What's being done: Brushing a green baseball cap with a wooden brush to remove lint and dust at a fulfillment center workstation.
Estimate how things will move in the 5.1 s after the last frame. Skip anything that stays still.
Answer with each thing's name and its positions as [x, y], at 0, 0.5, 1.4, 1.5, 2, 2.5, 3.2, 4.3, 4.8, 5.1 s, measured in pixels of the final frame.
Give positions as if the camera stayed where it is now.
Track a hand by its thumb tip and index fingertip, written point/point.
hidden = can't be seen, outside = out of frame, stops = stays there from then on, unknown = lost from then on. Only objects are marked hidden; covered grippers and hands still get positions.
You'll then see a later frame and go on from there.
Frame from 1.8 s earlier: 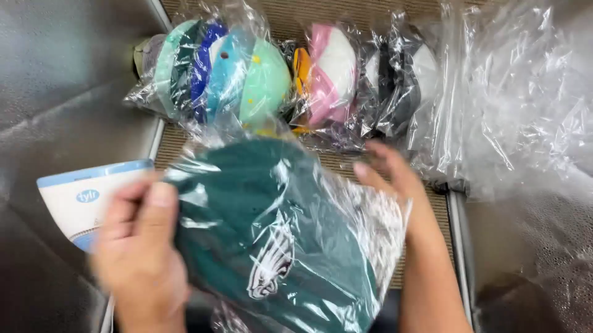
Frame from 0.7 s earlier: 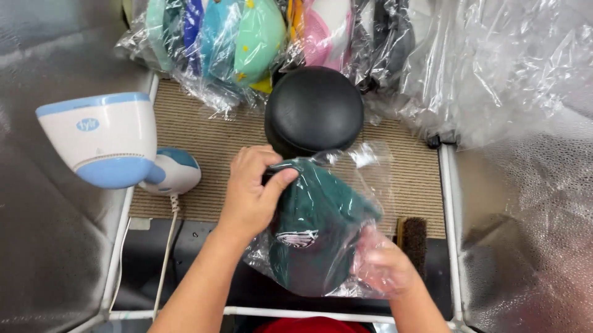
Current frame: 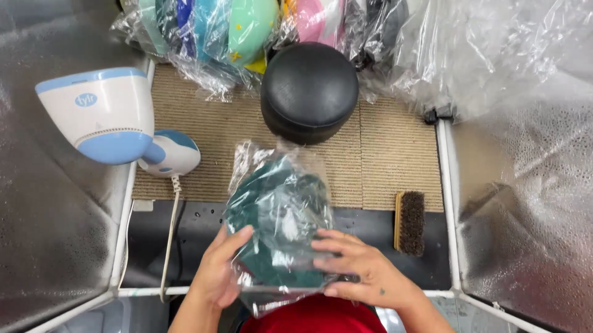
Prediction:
green baseball cap: [276, 227] [280, 210] [257, 230] [255, 232] [302, 250] [282, 200] [278, 204] [473, 214] [493, 138] [343, 173]
clear plastic bag: [280, 227] [324, 211] [298, 225] [305, 225] [356, 205] [337, 201] [332, 195] [322, 204] [320, 215] [327, 175]
left hand: [250, 228]/[241, 215] [246, 219]/[240, 209] [217, 230]/[216, 217] [216, 233]/[212, 223] [200, 261]/[226, 268] [210, 206]/[227, 192] [224, 195]/[220, 191] [215, 200]/[215, 203] [310, 215]/[304, 184] [251, 174]/[286, 166]
right hand: [325, 293]/[313, 265] [420, 216]/[428, 210] [394, 254]/[393, 212] [394, 236]/[385, 231] [395, 262]/[373, 179] [428, 199]/[462, 169] [477, 215]/[462, 208] [510, 212]/[495, 178] [565, 182]/[560, 124] [394, 216]/[395, 179]

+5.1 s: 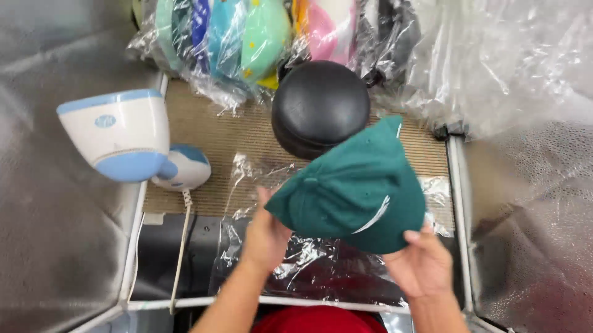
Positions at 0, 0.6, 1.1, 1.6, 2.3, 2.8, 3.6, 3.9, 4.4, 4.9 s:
green baseball cap: [352, 190] [322, 257] [315, 235] [340, 209] [323, 125] [326, 159] [328, 157] [324, 160] [321, 166] [320, 170]
left hand: [261, 190]/[295, 182] [287, 166]/[287, 177] [276, 181]/[273, 187] [303, 183]/[308, 149] [293, 59]/[291, 57] [293, 100]/[302, 85] [269, 96]/[254, 94] [289, 185]/[284, 180] [279, 186]/[273, 195] [303, 104]/[305, 107]
right hand: [404, 236]/[405, 197] [335, 236]/[320, 222] [332, 220]/[326, 210] [375, 176]/[347, 139] [338, 59]/[344, 51] [338, 92]/[337, 83] [375, 95]/[373, 102] [368, 183]/[368, 173] [375, 177]/[377, 168] [333, 104]/[328, 105]

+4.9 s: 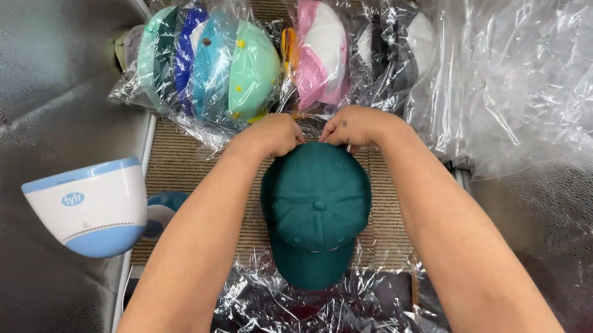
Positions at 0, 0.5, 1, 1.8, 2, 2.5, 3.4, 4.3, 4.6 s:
green baseball cap: [316, 213] [318, 211] [323, 214] [319, 198] stops
clear plastic bag: [324, 298] [324, 298] [324, 298] [324, 298] [330, 301] outside [337, 231] outside [363, 317]
left hand: [296, 142]/[299, 143] [303, 143]/[300, 145] [268, 191]/[270, 192] [260, 180]/[257, 182] [260, 266]/[242, 246] [199, 289]/[182, 279] [267, 253]/[261, 244] [118, 327]/[95, 318] [242, 175]/[250, 170]
right hand: [326, 145]/[321, 144] [326, 142]/[323, 148] [369, 198]/[370, 183] [372, 186]/[373, 177] [369, 258]/[376, 248] [431, 321]/[427, 322] [427, 252]/[417, 251] outside [449, 291]/[453, 262]

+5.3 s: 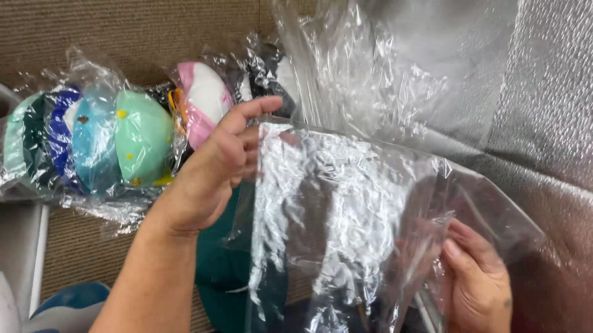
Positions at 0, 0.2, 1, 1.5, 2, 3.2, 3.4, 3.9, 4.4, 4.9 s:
green baseball cap: [239, 264] [239, 264] [239, 264] [239, 264] [239, 264] [239, 264] [239, 264] [237, 284] [252, 299] [252, 286]
clear plastic bag: [361, 231] [390, 212] [383, 125] [380, 82] [387, 72] [371, 98] hidden hidden hidden hidden
left hand: [228, 144]/[282, 105] [272, 163]/[300, 90] [423, 136]/[436, 101] [341, 124]/[341, 114] [336, 110]/[292, 89] [360, 125]/[326, 82] [324, 150]/[289, 107] [218, 285]/[170, 254] [239, 307]/[188, 270] [221, 329]/[180, 303]
right hand: [446, 249]/[454, 225] [472, 251]/[483, 221] unknown

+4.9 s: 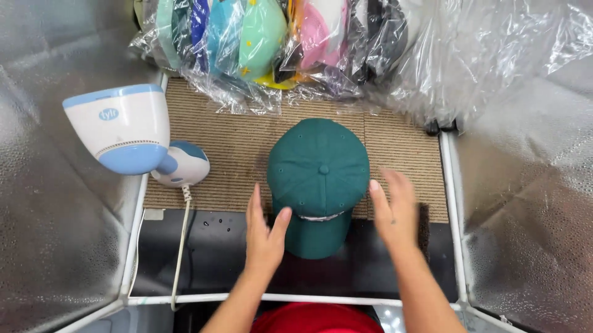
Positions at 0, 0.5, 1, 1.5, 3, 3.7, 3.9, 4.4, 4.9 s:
wooden brush: [422, 227] [413, 207] [320, 169] [315, 146] [326, 148] [344, 113] [345, 107] [345, 112] [341, 115]
left hand: [288, 206]/[255, 181] [280, 221]/[279, 221] [298, 231]/[286, 226] [297, 230]/[283, 225] [349, 211]/[346, 186] [349, 208]/[346, 185] [349, 209]/[346, 185] [349, 210]/[346, 186] [349, 215]/[346, 186]
right hand: [374, 180]/[380, 167] [437, 203]/[446, 207] [337, 194]/[322, 178] [333, 166]/[316, 148] [336, 167]/[335, 152] [347, 115]/[346, 111] [352, 124]/[352, 103] [345, 112]/[347, 105] [347, 119]/[345, 102]

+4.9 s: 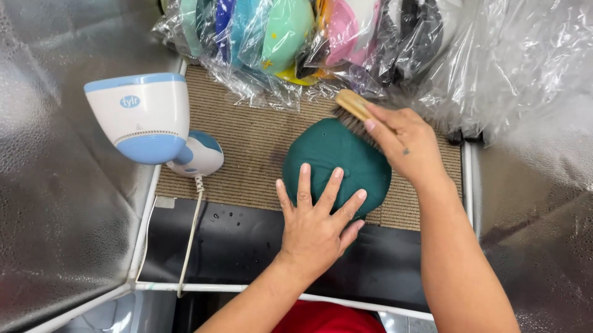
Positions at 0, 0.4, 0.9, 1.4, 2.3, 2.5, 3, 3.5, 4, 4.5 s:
green baseball cap: [337, 180] [336, 179] [337, 182] [337, 181] [334, 187] [335, 190] [330, 193] [338, 187] [331, 188] [333, 186]
wooden brush: [363, 117] [360, 126] [381, 118] [389, 131] [369, 135] [371, 133] [339, 154] [402, 170] [392, 184] [393, 128]
left hand: [363, 223]/[364, 193] [359, 221]/[364, 193] [358, 219]/[365, 197] [360, 218]/[365, 198] [329, 230]/[353, 186] [329, 218]/[335, 173] [310, 185]/[321, 178] [322, 141]/[315, 126] [330, 125]/[319, 117] [316, 119]/[312, 120]
right hand: [370, 123]/[369, 104] [377, 137]/[374, 113] [386, 117]/[387, 108] [395, 142]/[400, 124] [378, 140]/[377, 118] [375, 136]/[374, 120] [342, 178]/[340, 160] [411, 177]/[419, 154] [394, 198]/[408, 172] [391, 146]/[400, 127]

